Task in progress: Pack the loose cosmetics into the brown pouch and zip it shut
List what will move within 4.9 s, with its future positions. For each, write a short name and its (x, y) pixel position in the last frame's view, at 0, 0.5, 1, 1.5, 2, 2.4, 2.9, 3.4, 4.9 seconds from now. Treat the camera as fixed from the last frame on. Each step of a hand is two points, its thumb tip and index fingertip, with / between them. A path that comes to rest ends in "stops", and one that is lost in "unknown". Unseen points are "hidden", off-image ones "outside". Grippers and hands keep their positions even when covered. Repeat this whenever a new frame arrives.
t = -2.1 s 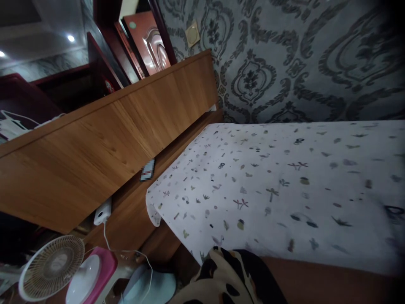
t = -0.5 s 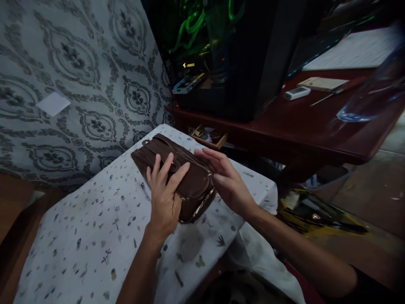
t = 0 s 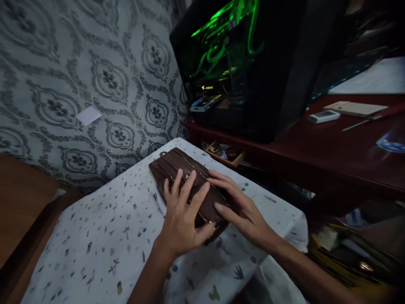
brown leather pouch: (190, 191) (187, 195) (186, 199) (190, 198) (190, 198) (189, 199) (187, 198) (188, 201) (189, 201)
left hand: (212, 215)/(209, 184) (218, 212)/(202, 183) (177, 187)/(154, 169) (173, 184)/(153, 166) (173, 177)/(163, 162) (161, 176)/(164, 163) (160, 175)/(164, 163) (159, 174)/(164, 163) (157, 166)/(160, 159)
right hand: (215, 203)/(207, 181) (205, 185)/(195, 168) (183, 173)/(179, 160) (184, 173)/(180, 161) (177, 174)/(177, 163) (173, 176)/(172, 158) (167, 176)/(171, 162) (169, 169)/(172, 166) (168, 183)/(169, 166)

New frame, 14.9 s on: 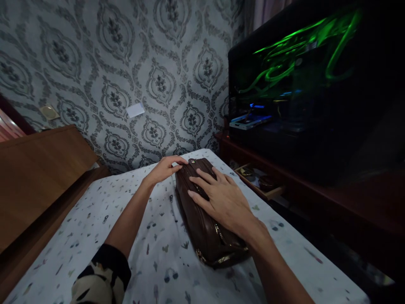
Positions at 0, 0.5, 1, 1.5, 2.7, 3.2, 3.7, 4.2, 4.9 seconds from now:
left hand: (183, 167)/(188, 165) (183, 157)/(182, 169) (180, 152)/(179, 153) (193, 152)/(189, 154) unknown

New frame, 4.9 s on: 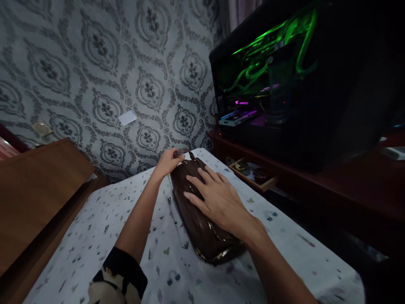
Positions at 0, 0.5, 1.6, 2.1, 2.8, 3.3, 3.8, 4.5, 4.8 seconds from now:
right hand: (186, 192)/(187, 178) (188, 194)/(189, 181) (190, 197)/(191, 184) (192, 197)/(191, 183) (194, 197)/(191, 185) (197, 200)/(200, 181) (196, 201)/(197, 184) (216, 194)/(215, 178) (216, 193)/(213, 180)

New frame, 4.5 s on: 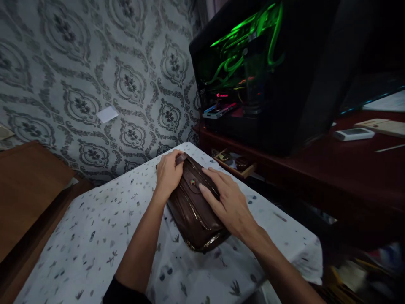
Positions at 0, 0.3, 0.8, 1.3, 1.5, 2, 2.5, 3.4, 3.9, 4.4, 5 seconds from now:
brown leather pouch: (195, 202) (194, 202) (198, 201) (195, 201) (192, 200) (190, 199) (188, 200) (187, 202) (188, 203) (192, 204) (195, 203)
left hand: (182, 158)/(186, 156) (190, 161)/(188, 157) (202, 182)/(190, 155) (200, 179)/(189, 155) (199, 174)/(188, 155) (208, 208)/(189, 171) (205, 211)/(183, 181) (166, 171)/(169, 165) (166, 162)/(167, 165) (169, 161)/(170, 156) (183, 150)/(180, 154)
right hand: (201, 185)/(200, 170) (202, 184)/(198, 172) (215, 175)/(206, 169) (216, 189)/(214, 172) (211, 193)/(212, 174) (214, 194)/(209, 175) (205, 195)/(197, 177) (191, 195)/(182, 181) (184, 201)/(181, 186) (186, 201)/(181, 186) (186, 202)/(185, 182)

